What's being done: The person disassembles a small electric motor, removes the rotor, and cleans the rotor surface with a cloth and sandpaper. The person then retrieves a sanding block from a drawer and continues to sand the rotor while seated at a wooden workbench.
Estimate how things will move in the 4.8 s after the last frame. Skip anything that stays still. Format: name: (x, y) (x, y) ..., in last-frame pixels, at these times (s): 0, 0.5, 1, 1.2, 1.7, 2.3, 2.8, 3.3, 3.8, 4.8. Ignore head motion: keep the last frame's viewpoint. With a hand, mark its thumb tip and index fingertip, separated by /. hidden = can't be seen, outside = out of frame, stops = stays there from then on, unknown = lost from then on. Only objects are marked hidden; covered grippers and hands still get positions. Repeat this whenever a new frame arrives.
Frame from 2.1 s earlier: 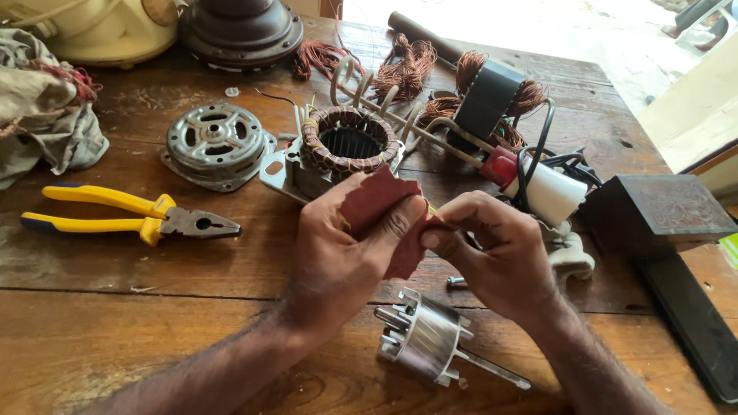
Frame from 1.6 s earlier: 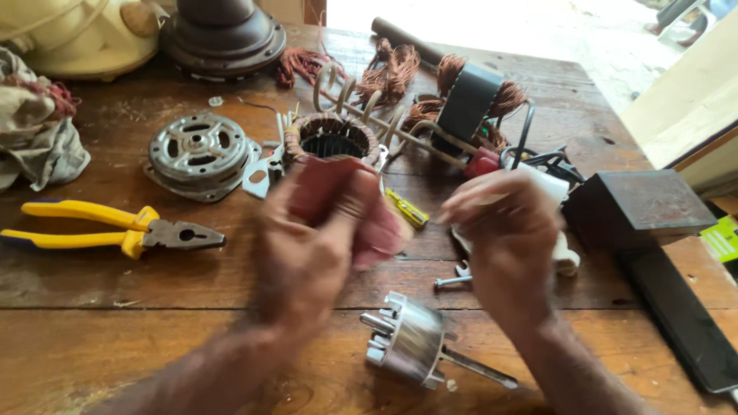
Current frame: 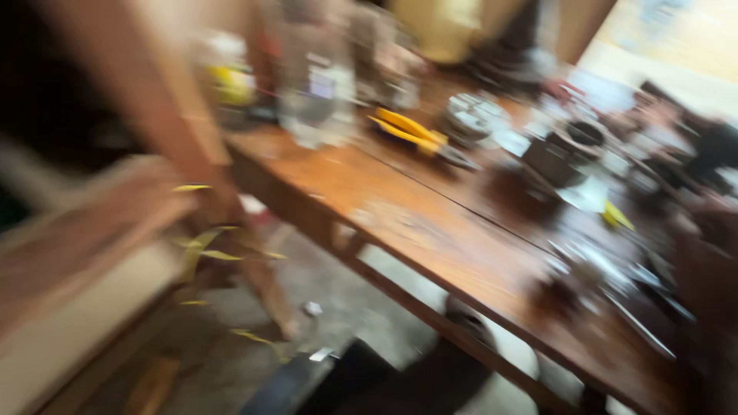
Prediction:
silver motor rotor with shaft: (590, 274) (590, 274) (575, 298) (577, 298) (574, 285) (575, 291) (573, 286) (564, 294) (563, 271) (566, 274)
small sandpaper scrap: hidden (639, 285) (587, 307) (588, 299) (584, 299) (592, 285) (599, 273) (604, 275) (590, 272) (565, 265)
right hand: (688, 233)/(697, 234) (650, 304)/(670, 294) (586, 322)/(604, 304) (589, 313)/(600, 295) (592, 308)/(599, 309) (583, 297)/(592, 280) (590, 306)/(608, 281) (591, 299)/(607, 285) (590, 290)/(596, 264) (579, 295)/(573, 277)

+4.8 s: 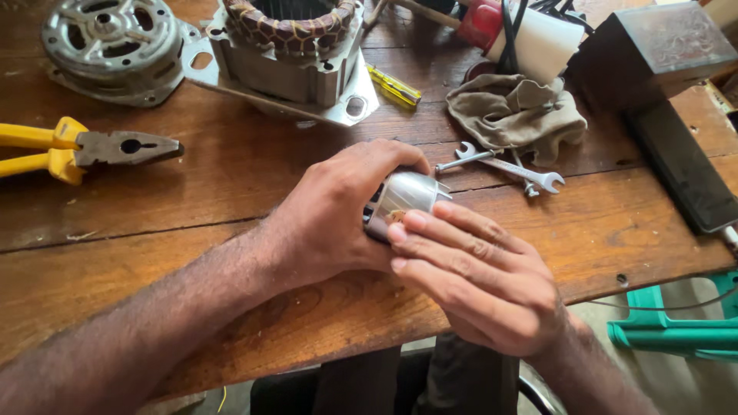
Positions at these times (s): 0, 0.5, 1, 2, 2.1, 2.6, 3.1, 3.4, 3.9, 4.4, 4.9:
silver motor rotor with shaft: (400, 204) (401, 206) (397, 209) (400, 213) (399, 216) (400, 214) (402, 216) (406, 218) (402, 227) (406, 224) (402, 202)
small sandpaper scrap: (397, 217) (401, 213) (405, 209) hidden hidden (398, 217) hidden hidden hidden (473, 180) (480, 169)
left hand: (424, 256)/(422, 173) (421, 262)/(420, 173) (412, 264)/(423, 173) (409, 264)/(419, 172) (409, 268)/(422, 174) (415, 265)/(423, 174) (424, 270)/(428, 179) (415, 268)/(429, 178) (414, 275)/(434, 184) (422, 274)/(429, 180) (419, 240)/(419, 158)
right hand: (431, 242)/(414, 234) (451, 238)/(429, 228) (443, 241)/(423, 231) (444, 225)/(434, 207) (433, 239)/(422, 226) (436, 246)/(426, 233) (447, 242)/(435, 228) (451, 213)/(440, 198) (451, 236)/(444, 222) (509, 187)/(498, 167) (495, 190)/(509, 168)

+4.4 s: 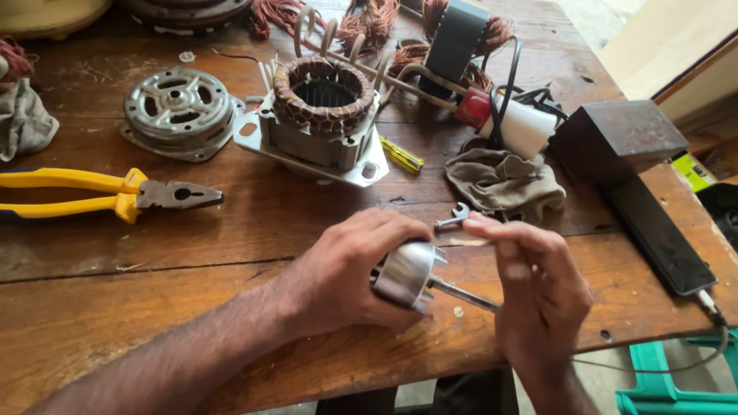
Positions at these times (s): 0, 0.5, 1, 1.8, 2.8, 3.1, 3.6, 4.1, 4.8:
silver motor rotor with shaft: (406, 274) (403, 254) (408, 263) (412, 268) (400, 273) (400, 281) (402, 283) (403, 279) (405, 285)
small sandpaper scrap: (464, 240) (469, 231) (430, 263) hidden hidden hidden hidden hidden (481, 267)
left hand: (419, 321)/(427, 237) (417, 290)/(419, 219) (428, 300)/(421, 224) (420, 296)/(421, 229) (411, 318)/(432, 228) (407, 326)/(446, 218) (402, 325)/(448, 213) (405, 327)/(452, 205) (411, 334)/(449, 213)
right hand: (494, 247)/(484, 230) (481, 249)/(492, 232) (435, 284)/(439, 273) (432, 283)/(425, 272) (417, 296)/(409, 281) (428, 289)/(423, 280) (433, 285)/(428, 274) (437, 279)/(433, 266) (502, 269)/(510, 253)

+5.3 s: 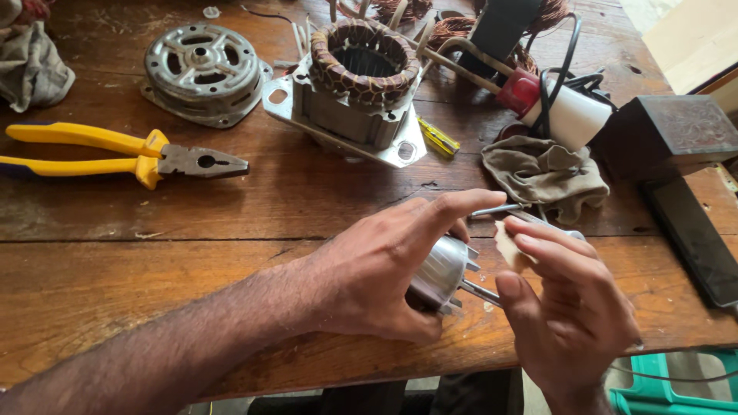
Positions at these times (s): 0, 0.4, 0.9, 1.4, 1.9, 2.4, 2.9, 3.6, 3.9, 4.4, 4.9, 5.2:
silver motor rotor with shaft: (438, 273) (435, 273) (438, 270) (436, 262) (443, 238) (439, 253) (439, 256) (445, 255) (437, 260) (439, 259) (432, 263) (433, 257)
small sandpaper scrap: (509, 247) (452, 273) (456, 262) (460, 252) (483, 224) (460, 260) (446, 264) hidden hidden hidden (450, 252) (466, 240)
left hand: (441, 325)/(499, 191) (440, 326)/(491, 176) (449, 323)/(486, 165) (445, 302)/(460, 214) (461, 293)/(456, 188) (450, 298)/(463, 201) (450, 299)/(457, 207) (449, 301)/(460, 206) (449, 304)/(461, 207) (448, 307)/(460, 212) (458, 304)/(465, 204) (449, 299)/(458, 203)
right hand: (507, 275)/(530, 241) (468, 289)/(464, 274) (464, 297)/(457, 287) (480, 262)/(476, 243) (496, 245)/(499, 226) (479, 260)/(478, 243) (468, 271)/(471, 256) (451, 288)/(452, 272) (472, 268)/(469, 250) stops

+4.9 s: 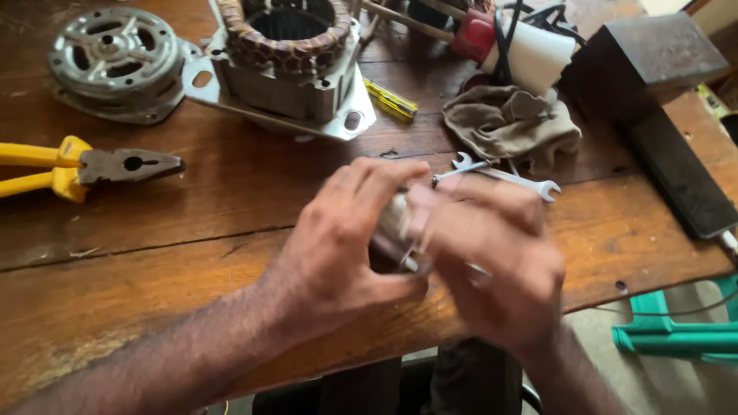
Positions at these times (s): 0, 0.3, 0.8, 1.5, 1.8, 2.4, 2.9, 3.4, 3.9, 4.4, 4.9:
silver motor rotor with shaft: (394, 233) (398, 226) (399, 222) (400, 203) (391, 183) (402, 131) (403, 132) (398, 132) (407, 130) stops
small sandpaper scrap: (407, 219) (425, 203) (415, 210) (416, 180) (402, 169) (415, 110) hidden hidden hidden (401, 137) (405, 137)
copper-wound motor stator: (283, 60) (283, 60) (283, 60) (283, 60) (283, 60) (298, 57) stops
left hand: (427, 272)/(421, 164) (420, 267)/(416, 164) (423, 270)/(424, 152) (421, 242)/(417, 130) (416, 219)/(404, 136) (427, 170)/(419, 86) (431, 169)/(422, 86) (428, 166)/(420, 81) (423, 171)/(419, 77) (425, 175)/(423, 79) (439, 171)/(423, 78)
right hand: (425, 231)/(418, 211) (431, 233)/(424, 211) (430, 246)/(422, 229) (430, 204)/(424, 185) (427, 185)/(421, 169) (434, 119)/(432, 110) (420, 134)/(417, 128) (418, 155)/(410, 146) (417, 155)/(414, 147) (421, 144)/(416, 139) (435, 141)/(424, 144)

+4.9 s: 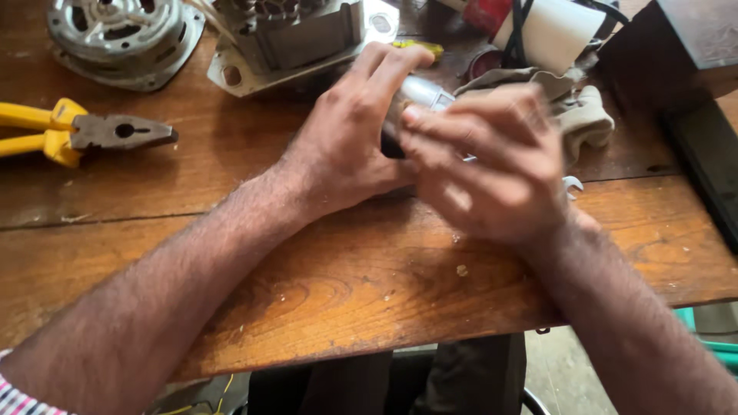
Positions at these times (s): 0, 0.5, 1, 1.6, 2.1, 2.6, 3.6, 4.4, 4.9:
silver motor rotor with shaft: (413, 113) (412, 117) (407, 117) (413, 111) (411, 115) (412, 119) (416, 134) stops
small sandpaper scrap: (405, 115) (408, 115) (404, 107) hidden hidden hidden (463, 82) (437, 109) (434, 114)
left hand: (445, 157)/(432, 50) (436, 159)/(429, 57) (435, 152)/(425, 54) (431, 157)/(429, 55) (433, 155)/(429, 53) (428, 163)/(426, 59) (426, 184)/(437, 30) (430, 179)/(430, 15) (429, 182)/(433, 18)
right hand: (438, 122)/(425, 124) (435, 116)/(426, 108) (425, 125)/(419, 120) (427, 139)/(428, 129) (440, 123)/(434, 122) (421, 129)/(420, 119) (496, 91)/(492, 84) (445, 129)/(449, 117) (438, 125)/(440, 103)

